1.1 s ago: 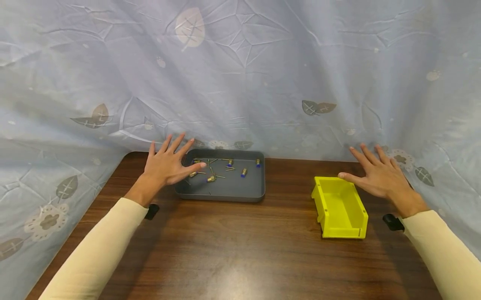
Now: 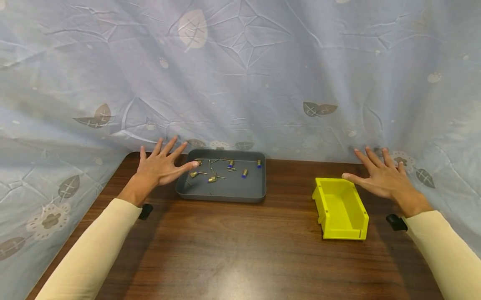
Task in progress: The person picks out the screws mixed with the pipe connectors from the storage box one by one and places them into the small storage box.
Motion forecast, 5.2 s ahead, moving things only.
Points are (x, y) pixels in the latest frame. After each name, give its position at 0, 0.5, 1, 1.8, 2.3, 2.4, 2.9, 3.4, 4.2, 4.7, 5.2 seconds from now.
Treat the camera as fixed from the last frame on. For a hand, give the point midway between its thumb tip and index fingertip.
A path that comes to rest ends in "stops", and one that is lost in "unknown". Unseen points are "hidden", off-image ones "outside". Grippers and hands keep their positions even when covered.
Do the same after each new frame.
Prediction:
left hand: (185, 152) (191, 154) (213, 159) (236, 172) (239, 173) (237, 171) (216, 152) (199, 150) (177, 165) (177, 169) (177, 171)
right hand: (340, 161) (332, 162) (314, 166) unknown

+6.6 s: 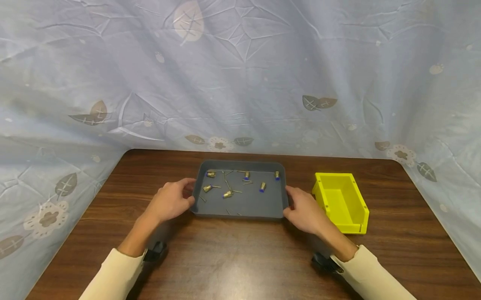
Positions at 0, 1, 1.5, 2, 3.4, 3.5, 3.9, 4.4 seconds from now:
gray rectangular tray: (240, 190) (255, 206) stops
left hand: (189, 187) (201, 202) (204, 195) (210, 169) (212, 176) stops
right hand: (277, 195) (294, 213) (295, 208) (287, 183) (271, 177) (269, 178) (267, 180) (266, 181)

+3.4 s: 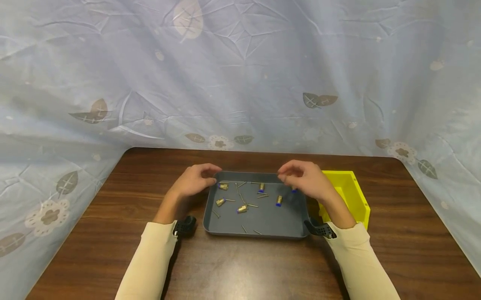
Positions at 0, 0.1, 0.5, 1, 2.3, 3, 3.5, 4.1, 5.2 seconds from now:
right hand: (271, 175) (270, 176) (268, 178) (266, 179) (257, 188) (260, 194) (261, 196) (261, 197) (263, 191)

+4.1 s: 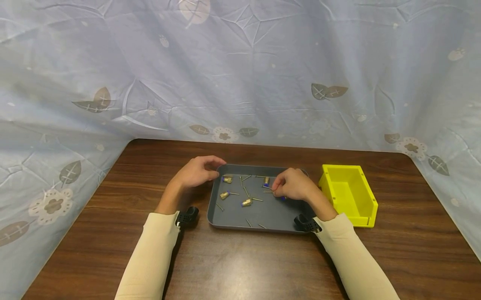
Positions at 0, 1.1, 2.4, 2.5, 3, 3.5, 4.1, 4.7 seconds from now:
thin metal screw: (268, 192) (270, 185) (300, 169) (302, 170) (318, 166) (329, 166) (339, 167) (340, 169)
right hand: (266, 191) (268, 185) (296, 171) (298, 170) (313, 166) (323, 166) (332, 168) (333, 170)

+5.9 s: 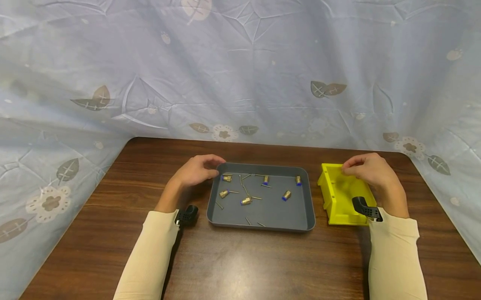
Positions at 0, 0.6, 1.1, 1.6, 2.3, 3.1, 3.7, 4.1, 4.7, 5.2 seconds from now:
right hand: (330, 170) (328, 166) (320, 164) (313, 164) (296, 167) (279, 170) (271, 173) (264, 173) (260, 177) (261, 182)

